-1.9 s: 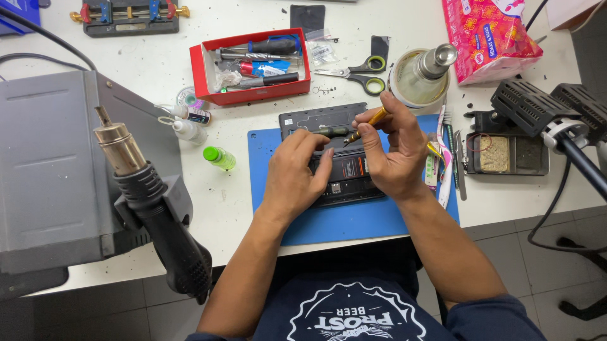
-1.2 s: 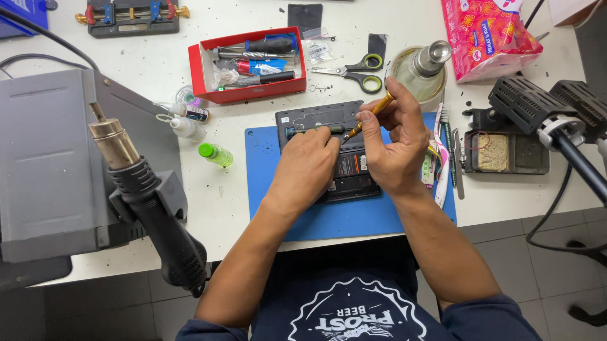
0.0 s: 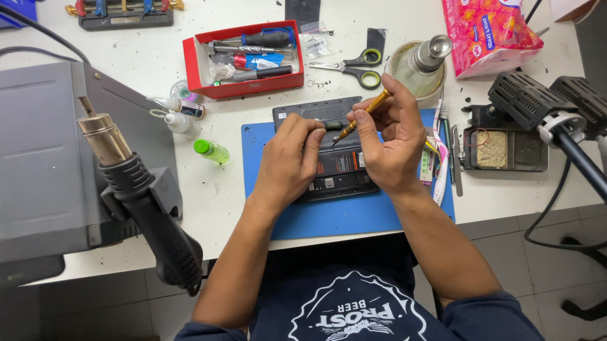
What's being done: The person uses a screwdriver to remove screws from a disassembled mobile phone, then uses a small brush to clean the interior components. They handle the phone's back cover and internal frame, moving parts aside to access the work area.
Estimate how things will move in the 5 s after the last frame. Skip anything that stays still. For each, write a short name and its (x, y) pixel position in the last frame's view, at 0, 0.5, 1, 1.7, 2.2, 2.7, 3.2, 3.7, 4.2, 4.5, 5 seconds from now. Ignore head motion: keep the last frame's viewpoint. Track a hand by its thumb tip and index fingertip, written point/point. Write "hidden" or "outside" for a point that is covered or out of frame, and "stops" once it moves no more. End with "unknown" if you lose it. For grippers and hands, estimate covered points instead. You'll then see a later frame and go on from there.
gold precision screwdriver: (365, 114) (334, 143) (327, 150) (329, 164) (337, 158) hidden hidden hidden (328, 166) hidden hidden
left hand: (319, 128)/(322, 131) (299, 134)/(307, 144) (291, 129)/(304, 134) (290, 155)/(300, 148) (292, 155)/(300, 148) (294, 157)/(301, 149) (324, 186)/(327, 179) (331, 187)/(323, 178) (331, 187)/(322, 175) (328, 183)/(321, 180) (330, 183)/(321, 182)
right hand: (359, 112)/(384, 78) (324, 149)/(329, 119) (318, 154)/(317, 130) (319, 171)/(322, 150) (328, 163)/(337, 139) (315, 176)/(306, 167) (324, 178)/(316, 175) (320, 181)/(308, 172) (320, 177)/(307, 171) (316, 182)/(303, 172) (313, 185)/(303, 174)

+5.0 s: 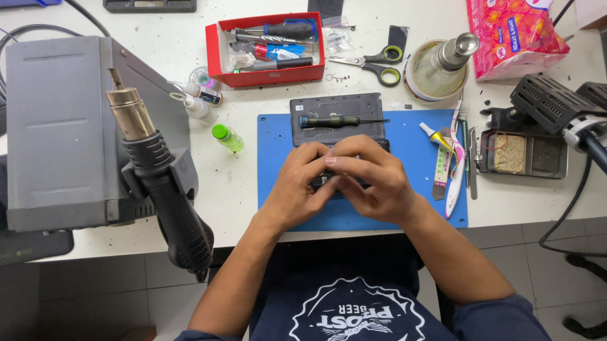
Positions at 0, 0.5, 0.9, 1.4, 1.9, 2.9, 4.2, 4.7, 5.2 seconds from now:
gold precision screwdriver: hidden hidden (340, 165) (340, 164) (338, 163) (355, 152) (358, 151) (370, 144) (351, 136)
left hand: (346, 176)/(337, 175) (341, 177)/(345, 162) (296, 157)/(320, 142) (287, 153)/(304, 127) (291, 154)/(307, 128) (277, 149)/(286, 122) (278, 148)/(282, 126) (331, 167)/(328, 167) (295, 144)/(306, 131)
right hand: (331, 174)/(323, 161) (334, 173)/(324, 159) (338, 165)/(328, 149) (336, 164)/(326, 145) (339, 164)/(327, 145) (351, 156)/(354, 127) (357, 155)/(363, 125) (379, 143)/(399, 113) (356, 138)/(368, 114)

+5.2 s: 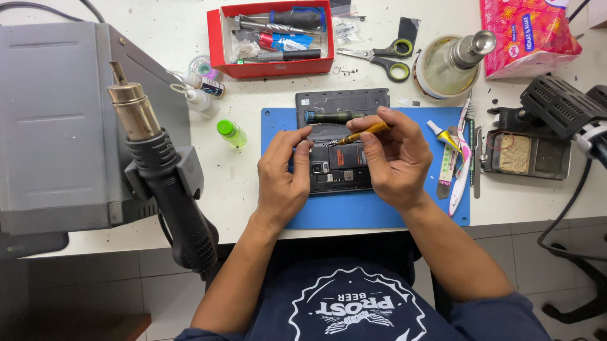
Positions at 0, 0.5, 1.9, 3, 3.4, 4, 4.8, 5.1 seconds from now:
gold precision screwdriver: (360, 134) (342, 137) (333, 132) (334, 133) (339, 129) (338, 130) (340, 122) (340, 122)
left hand: (302, 141)/(314, 128) (287, 141)/(298, 120) (289, 142)/(298, 121) (299, 141)/(309, 123) (297, 141)/(308, 123) (301, 143)/(309, 124) (305, 144)/(311, 124) (305, 145)/(311, 124)
right hand: (365, 137)/(380, 112) (339, 136)/(342, 119) (333, 132)/(325, 113) (333, 131)/(317, 112) (333, 131)/(328, 113) (327, 138)/(330, 105) (332, 129)/(329, 97) (331, 128)/(331, 99)

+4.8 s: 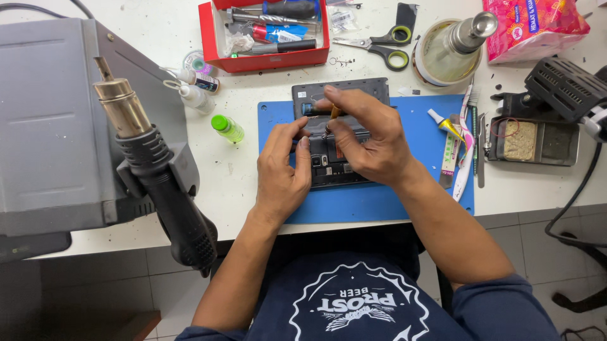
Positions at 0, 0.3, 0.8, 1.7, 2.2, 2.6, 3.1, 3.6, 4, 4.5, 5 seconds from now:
gold precision screwdriver: (335, 113) (335, 113) (361, 112) (388, 107) (353, 135) (355, 127) (344, 137) stops
dark screwdriver with blue cap: (317, 109) (317, 109) (317, 109) (317, 109) (348, 101) (367, 94) (333, 130) (311, 169) (313, 159) (308, 159) (306, 155)
left hand: (301, 138)/(307, 117) (302, 138)/(308, 117) (323, 142)/(319, 126) (323, 121)/(324, 117) (301, 139)/(300, 139) (330, 125)/(332, 118) (281, 132)/(293, 106) (278, 138)/(298, 118) (302, 167)/(314, 150) (309, 164)/(312, 164) (312, 164)/(308, 167)
right hand: (328, 121)/(324, 88) (327, 120)/(325, 90) (354, 107)/(365, 72) (401, 70)/(395, 63) (362, 105)/(361, 97) (356, 113)/(360, 98) (319, 155)/(340, 93) (303, 178)/(301, 152) (318, 161)/(313, 143) (309, 165)/(299, 140) (303, 162)/(295, 136)

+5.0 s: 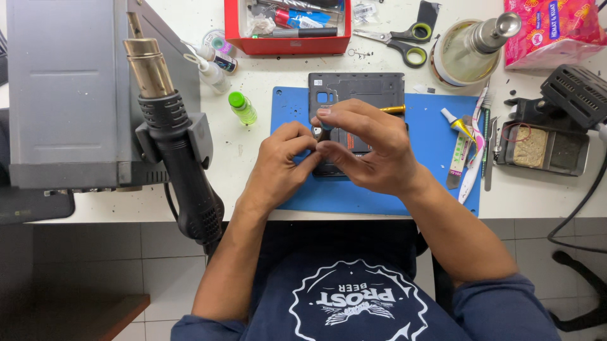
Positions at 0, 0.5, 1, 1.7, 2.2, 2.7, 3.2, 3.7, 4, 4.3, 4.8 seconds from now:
dark screwdriver with blue cap: (324, 134) (318, 133) (328, 126) (336, 134) (329, 131) (323, 134) (335, 133) (323, 132) (318, 136) (328, 128) (341, 131)
right hand: (319, 142)/(316, 114) (321, 141)/(317, 113) (320, 136)/(318, 106) (318, 138)/(314, 103) (320, 138)/(313, 109) (319, 137)/(314, 107) (317, 136)/(313, 103) (314, 142)/(314, 100) (313, 146)/(314, 103) (323, 136)/(320, 93) (316, 136)/(319, 88)

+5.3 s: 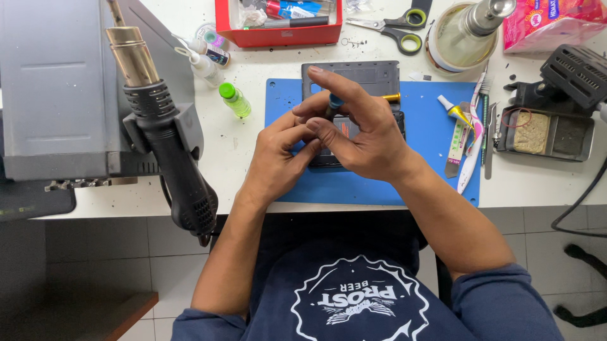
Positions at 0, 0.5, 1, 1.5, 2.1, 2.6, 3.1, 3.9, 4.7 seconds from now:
dark screwdriver with blue cap: (331, 110) (428, 55) (425, 77) (425, 81) (422, 88) (424, 88) (427, 85) (428, 96) (405, 72)
black phone battery with orange label: (348, 130) (348, 130) (348, 130) (348, 130) (348, 130) hidden hidden (377, 102) (352, 75)
left hand: (318, 138)/(324, 133) (365, 135)/(368, 125) (383, 180)/(395, 126) (368, 181)/(401, 128) (367, 184)/(412, 126) (367, 186)/(412, 124) (373, 178)/(412, 129) (389, 117)/(398, 87) (333, 172)/(321, 114)
right hand: (310, 121)/(313, 74) (417, 51)/(409, 21) (417, 74)/(407, 66) (420, 79)/(414, 76) (415, 82)/(410, 73) (421, 86)/(412, 79) (424, 83)/(410, 79) (394, 99)/(397, 79) (384, 72)/(386, 57)

